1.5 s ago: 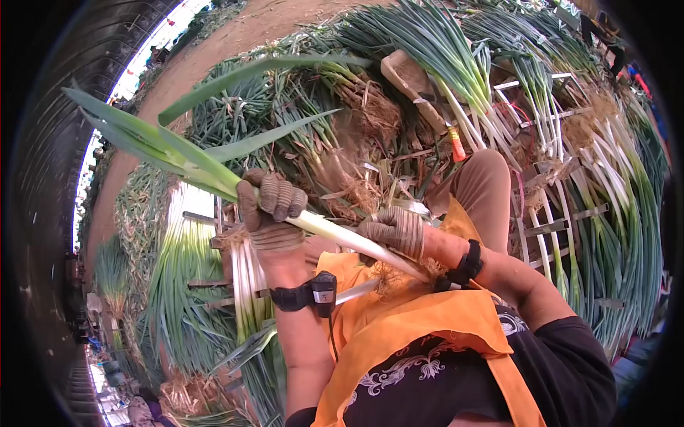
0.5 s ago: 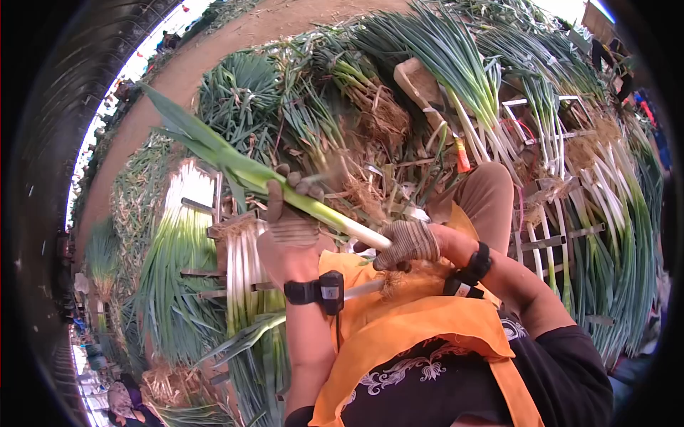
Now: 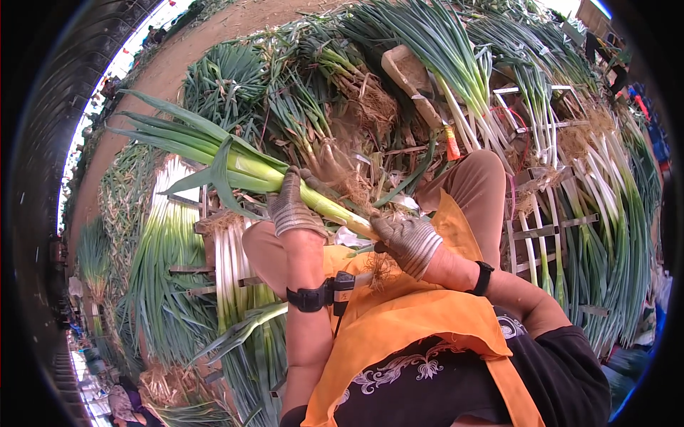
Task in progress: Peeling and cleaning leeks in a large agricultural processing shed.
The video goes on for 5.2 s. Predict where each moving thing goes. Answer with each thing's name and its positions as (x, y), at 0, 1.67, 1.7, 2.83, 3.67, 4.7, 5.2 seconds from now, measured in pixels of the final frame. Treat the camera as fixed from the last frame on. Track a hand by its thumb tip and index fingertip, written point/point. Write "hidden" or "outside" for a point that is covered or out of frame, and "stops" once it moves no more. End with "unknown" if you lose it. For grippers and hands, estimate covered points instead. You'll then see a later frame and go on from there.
thick leek with green leaves: (294, 190) (262, 224) (269, 224) (443, 176) hidden hidden hidden
thin unpeeled leek: hidden hidden hidden hidden hidden (304, 143) (246, 193)
left hand: (294, 171)/(293, 172) (240, 207)/(240, 208) (241, 205)/(241, 207) (478, 149)/(457, 114) (279, 182)/(279, 178) (300, 170)/(302, 171) (232, 193)/(233, 184)
right hand: (382, 243)/(379, 224) (403, 259)/(401, 256) (413, 261)/(411, 258) (421, 229)/(414, 209) (524, 157)/(524, 147) (326, 200)/(328, 203) (384, 198)/(376, 195)

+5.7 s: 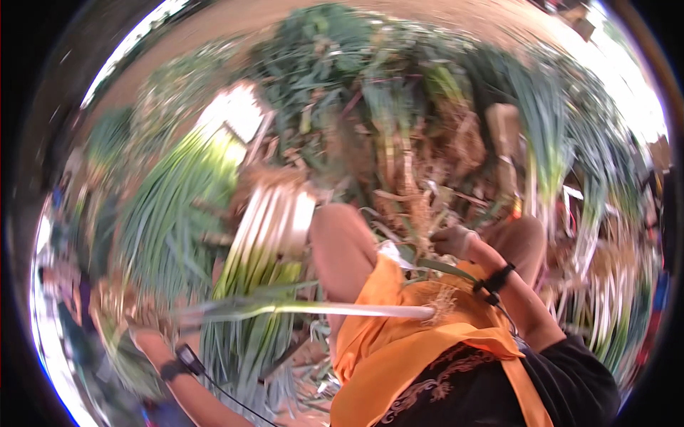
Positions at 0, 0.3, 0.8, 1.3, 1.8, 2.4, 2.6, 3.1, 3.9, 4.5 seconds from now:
long leek with bent stalk: hidden hidden hidden (429, 152) (439, 151) (456, 174) (455, 165) (445, 183) (446, 172) (451, 172)
left hand: (141, 304)/(131, 291) (317, 203)/(320, 188) (401, 160)/(400, 160) (397, 173)/(396, 170) (435, 157)/(444, 158) (461, 193)/(467, 195) (450, 208)/(449, 209) (463, 222)/(458, 225) (445, 161)/(446, 149) (445, 156)/(460, 159)
right hand: (440, 251)/(437, 247) (458, 243)/(456, 240) (425, 182)/(427, 182) (440, 187)/(440, 185) (477, 245)/(464, 238) (474, 257)/(460, 250) (476, 254)/(462, 248) (462, 263)/(457, 259) (469, 258)/(479, 230) (477, 252)/(462, 258)

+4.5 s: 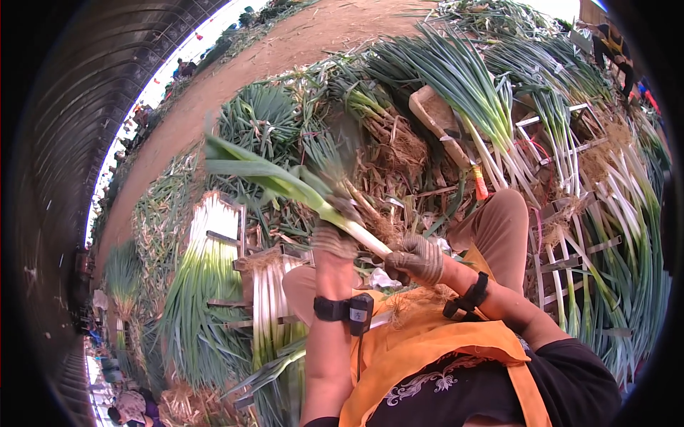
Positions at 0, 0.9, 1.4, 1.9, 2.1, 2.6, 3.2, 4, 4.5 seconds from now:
long leek with bent stalk: (329, 211) (346, 208) (303, 230) (266, 219) (309, 223) (344, 240) (352, 228) (378, 230) (381, 229)
left hand: (323, 200)/(333, 195) (425, 298)/(428, 293) (272, 216)/(282, 201) (237, 194)/(241, 182) (283, 195)/(293, 188) (309, 212)/(325, 194) (328, 204)/(344, 185) (388, 220)/(389, 201) (387, 245)/(382, 200)
right hand: (388, 258)/(385, 268) (397, 261)/(397, 250) (368, 255)/(362, 243) (434, 248)/(433, 245) (368, 255)/(353, 233) (377, 243)/(368, 257) (379, 239)/(371, 238) (401, 255)/(394, 263) (400, 250)/(391, 257)

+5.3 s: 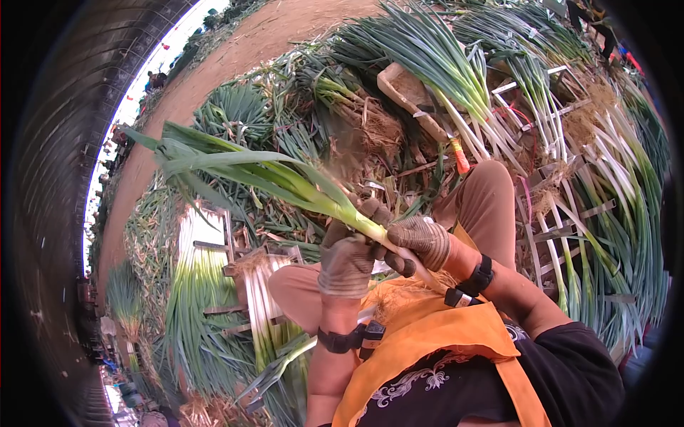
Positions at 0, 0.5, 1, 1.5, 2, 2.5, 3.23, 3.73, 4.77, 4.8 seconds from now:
long leek with bent stalk: (358, 222) (355, 239) (354, 227) (273, 217) (200, 246) (228, 287) (264, 256) (296, 223) (319, 234) (319, 234)
left hand: (357, 228)/(358, 201) (357, 242)/(368, 232) (326, 239)/(330, 215) (270, 224)/(262, 210) (171, 224)/(171, 219) (209, 281)/(211, 273) (254, 239)/(257, 243) (287, 209)/(290, 200) (313, 219)/(311, 204) (313, 219)/(312, 203)
right hand: (393, 232)/(384, 252) (393, 247)/(380, 269) (386, 254)/(385, 263) (358, 232)/(367, 232) (450, 237)/(447, 238) (361, 307)/(364, 305) (401, 260)/(390, 230) (386, 291)/(386, 290) (389, 278)/(388, 287) (390, 276)/(389, 285)

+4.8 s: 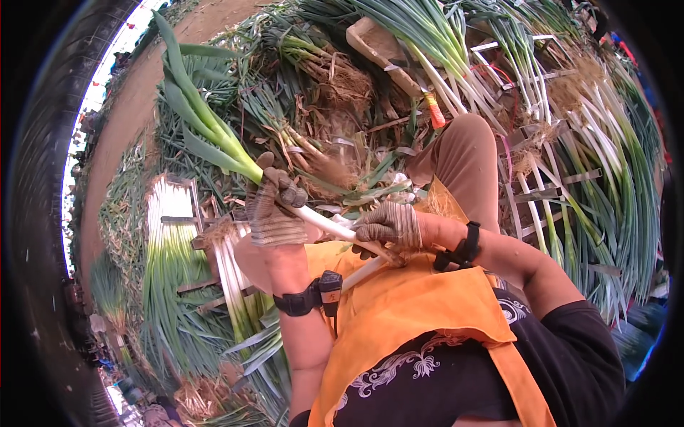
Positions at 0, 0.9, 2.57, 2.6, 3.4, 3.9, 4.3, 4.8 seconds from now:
long leek with bent stalk: (278, 192) (221, 196) (288, 176) (289, 175) (276, 175) (200, 200) (206, 177) (228, 174)
left hand: (269, 176)/(268, 158) (191, 186)/(201, 161) (278, 179)/(292, 129) (281, 178)/(295, 127) (244, 166)/(266, 125) (164, 197)/(176, 155) (166, 163)/(182, 142) (192, 150)/(198, 146)
right hand: (360, 236)/(360, 246) (380, 219)/(376, 225) (350, 222)/(345, 212) (346, 218)/(341, 207) (372, 165)/(363, 187) (449, 261)/(444, 263) (398, 251)/(378, 220) (441, 210)/(423, 174)

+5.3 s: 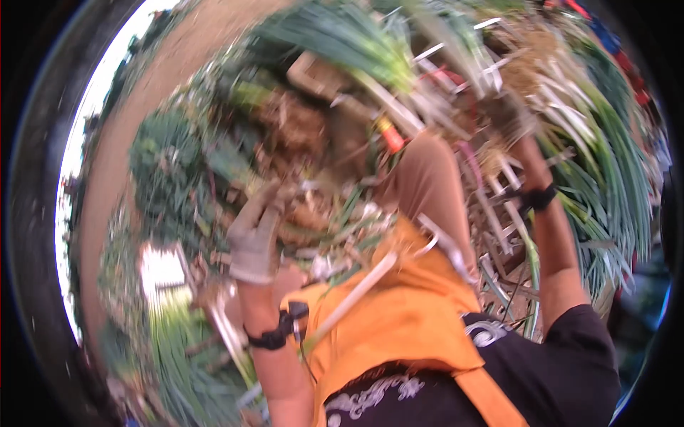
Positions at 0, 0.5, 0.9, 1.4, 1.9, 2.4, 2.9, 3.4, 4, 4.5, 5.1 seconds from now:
peeled white leek with roots: (318, 334) (318, 334) (307, 349) (303, 350) outside (244, 369) (244, 372) (241, 371) (230, 373) stops
left hand: (276, 203)/(271, 184) (280, 290)/(279, 280) (334, 301)/(332, 288) (324, 336)/(317, 335) (227, 416)/(223, 416) (261, 360)/(257, 361) (260, 363)/(256, 364) (269, 372)/(254, 370) (271, 372)/(267, 372) (278, 358)/(277, 356) (281, 351)/(276, 349)
right hand: (488, 115)/(484, 103) (374, 281)/(359, 274) (400, 283)/(396, 274) (372, 163)/(357, 158) (378, 110)/(384, 117) (363, 195)/(363, 194) (365, 200)/(359, 204) (366, 205)/(367, 204) (362, 221)/(363, 222) (388, 202)/(387, 203) (242, 260)/(239, 264)

